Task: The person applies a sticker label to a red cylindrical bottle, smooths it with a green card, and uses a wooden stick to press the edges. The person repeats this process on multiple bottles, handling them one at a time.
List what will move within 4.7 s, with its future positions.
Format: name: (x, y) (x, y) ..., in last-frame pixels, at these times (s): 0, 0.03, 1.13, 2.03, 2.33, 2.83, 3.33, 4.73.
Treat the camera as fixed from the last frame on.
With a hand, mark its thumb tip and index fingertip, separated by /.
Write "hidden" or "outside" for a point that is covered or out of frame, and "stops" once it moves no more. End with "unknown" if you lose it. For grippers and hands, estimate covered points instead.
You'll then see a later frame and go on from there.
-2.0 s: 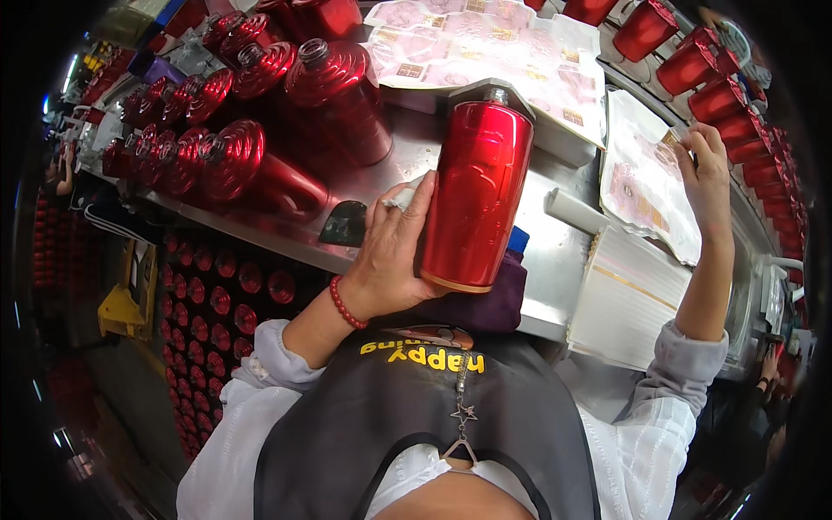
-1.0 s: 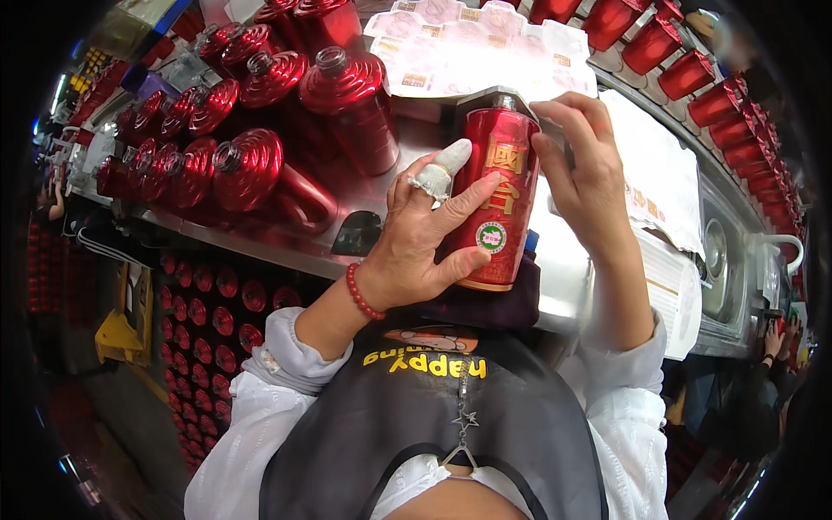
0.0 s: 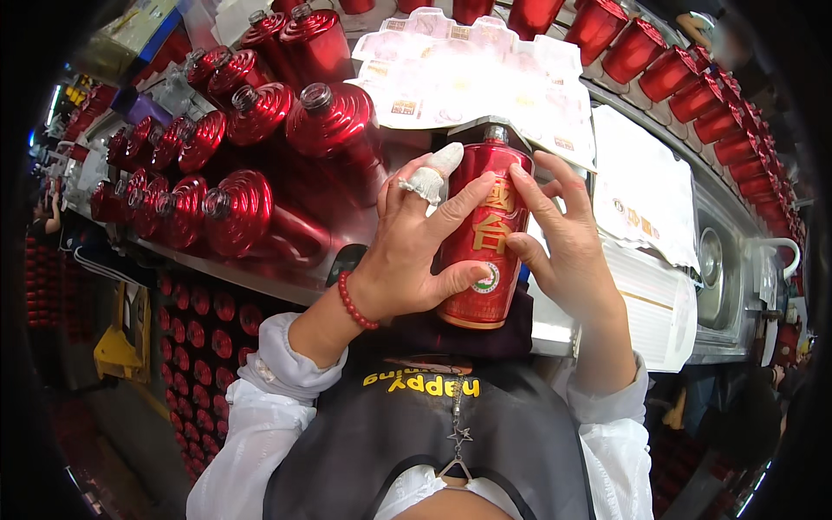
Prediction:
left hand: (490, 281)/(489, 182) (491, 279)/(489, 181) (502, 251)/(496, 155) (479, 266)/(479, 176) (479, 273)/(481, 179) (475, 278)/(476, 175) (467, 297)/(473, 181) (488, 241)/(493, 181)
right hand: (505, 239)/(516, 170) (506, 237)/(516, 169) (522, 227)/(526, 166) (504, 270)/(524, 200) (500, 275)/(519, 205) (508, 276)/(530, 201) (496, 311)/(531, 196) (500, 295)/(525, 202)

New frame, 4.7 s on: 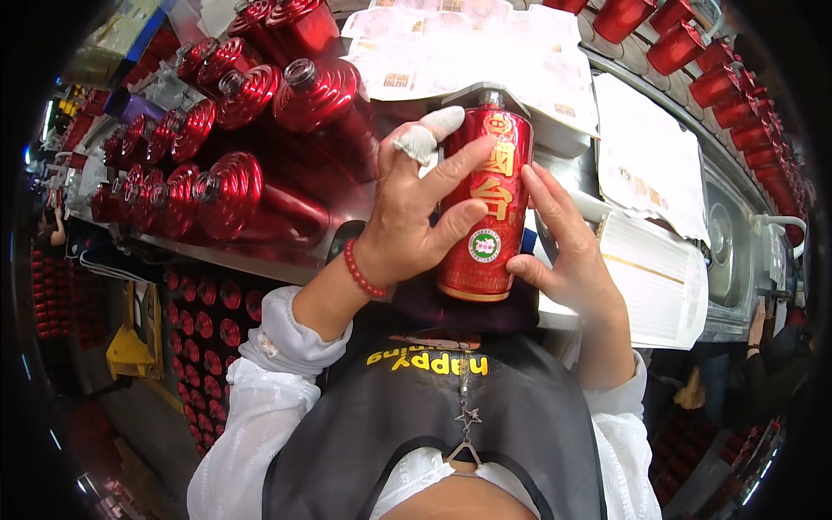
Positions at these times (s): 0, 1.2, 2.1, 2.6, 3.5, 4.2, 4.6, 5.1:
gold-lettered sticker label: (493, 194) (488, 197) (488, 197) (488, 197) (488, 197) (488, 197) (491, 190) (473, 182)
green scraper card: (346, 238) hidden (380, 238) (465, 160) (417, 237) (388, 228) (375, 224) (375, 224)
green scraper card: hidden (503, 182) (559, 235) (526, 166) (548, 243) (523, 288) (561, 241) (526, 323)
left hand: (486, 212)/(489, 150) (406, 223)/(394, 183) (388, 218)/(375, 207) (468, 142)/(461, 127) (415, 219)/(412, 199) (419, 241)/(426, 212) (479, 292)/(445, 196) (474, 292)/(430, 186)
right hand: (503, 268)/(524, 172) (504, 176)/(494, 154) (547, 213)/(545, 206) (524, 143)/(530, 138) (535, 234)/(543, 219) (519, 293)/(522, 272) (553, 236)/(557, 225) (524, 340)/(523, 335)

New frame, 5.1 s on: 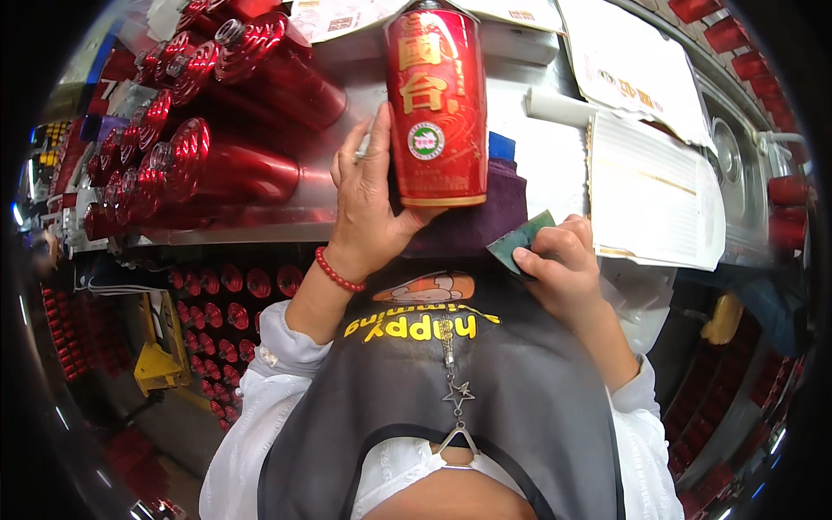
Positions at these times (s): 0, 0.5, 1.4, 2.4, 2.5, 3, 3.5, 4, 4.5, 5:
gold-lettered sticker label: (425, 92) (426, 94) (446, 100) (416, 69) (417, 57) (428, 96) (435, 112) (483, 98) hidden hidden
green scraper card: (523, 243) (531, 65) (501, 161) (523, 122) (527, 122) (525, 93) (456, 187) (512, 80) (476, 151) (552, 145)
left hand: (455, 213)/(382, 107) (453, 212)/(379, 112) (446, 211)/(385, 113) (468, 209)/(475, 106) (461, 173)/(470, 79) (436, 107)/(422, 27) (437, 218)/(384, 116) (457, 211)/(387, 99) (462, 206)/(391, 95) (458, 216)/(418, 132)
right hand: (525, 265)/(520, 256) (503, 82)/(504, 68) (490, 165)/(490, 145) (518, 96)/(515, 101) (521, 98)/(519, 104) (505, 100)/(512, 79) (467, 160)/(464, 140) (490, 125)/(484, 91) (458, 127)/(475, 125) (546, 140)/(554, 141)

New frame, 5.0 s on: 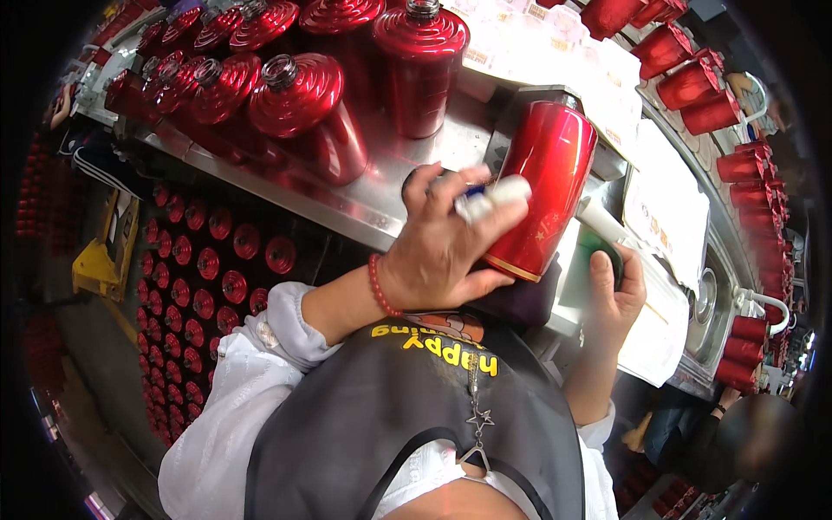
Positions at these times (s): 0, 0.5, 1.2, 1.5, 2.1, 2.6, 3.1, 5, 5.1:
red cylindrical bottle: (543, 188) (536, 187) (525, 190) (524, 186) (515, 203) (520, 211) (518, 265) hidden hidden
gold-lettered sticker label: hidden hidden hidden hidden (534, 203) (515, 215) (555, 281) hidden hidden
green scraper card: (597, 257) (587, 254) (572, 249) (564, 247) (555, 253) (563, 226) (601, 244) hidden hidden
left hand: (505, 280)/(522, 205) (512, 119)/(520, 111) (557, 82)/(558, 86) (560, 83)/(557, 90) (525, 73)/(549, 101) (527, 77)/(555, 113) (551, 120)/(578, 142) (439, 231)/(445, 221) (438, 231)/(444, 221)
right hand: (596, 253)/(598, 254) (548, 283)/(586, 233) (538, 279)/(578, 235) (558, 247)/(572, 242) (568, 233)/(568, 228) (578, 203)/(571, 200) (622, 229)/(613, 220) (507, 160)/(507, 155) (500, 149)/(499, 146)

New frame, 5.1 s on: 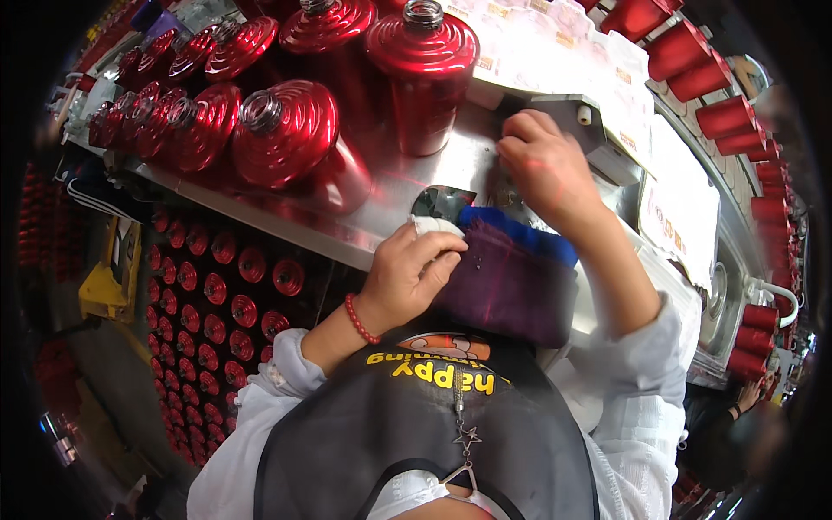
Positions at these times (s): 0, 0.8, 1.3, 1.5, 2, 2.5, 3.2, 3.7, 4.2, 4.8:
left hand: (453, 255)/(458, 245) (454, 270)/(463, 248) (455, 272)/(465, 246) (453, 268)/(462, 247) (455, 270)/(464, 247) (448, 267)/(460, 246) (441, 255)/(449, 247) (469, 251)/(469, 243) (465, 235)/(467, 237) (518, 339)/(522, 351)
right hand: (511, 161)/(510, 157) (477, 171)/(474, 167) (486, 163)/(486, 159) (512, 175)/(513, 174) (496, 181)/(494, 179) (587, 230)/(591, 227) (668, 303)/(669, 300) (598, 444)/(601, 446) (683, 395)/(685, 385) (600, 349)/(608, 354)

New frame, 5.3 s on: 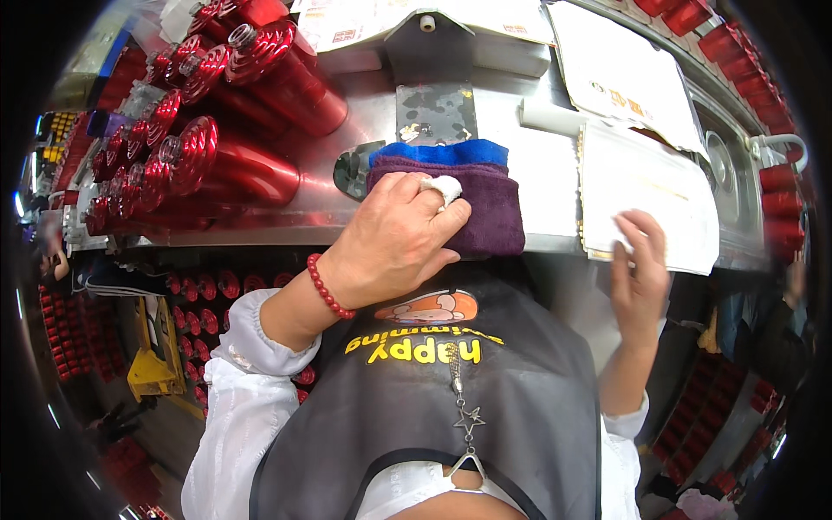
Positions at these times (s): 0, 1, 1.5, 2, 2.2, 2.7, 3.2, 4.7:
purple cloth: (462, 212) (450, 208) (451, 206) (440, 233) (431, 236) (450, 14) (447, 87) (427, 122)
left hand: (441, 258)/(463, 212) (399, 191)/(402, 163) (403, 213)/(405, 200) (370, 312)/(395, 296) (358, 300)/(383, 282) unknown
right hand: (617, 247)/(616, 218) (538, 173)/(530, 161) (522, 213)/(527, 206) (526, 315)/(508, 283) (542, 285)/(535, 271) outside unknown

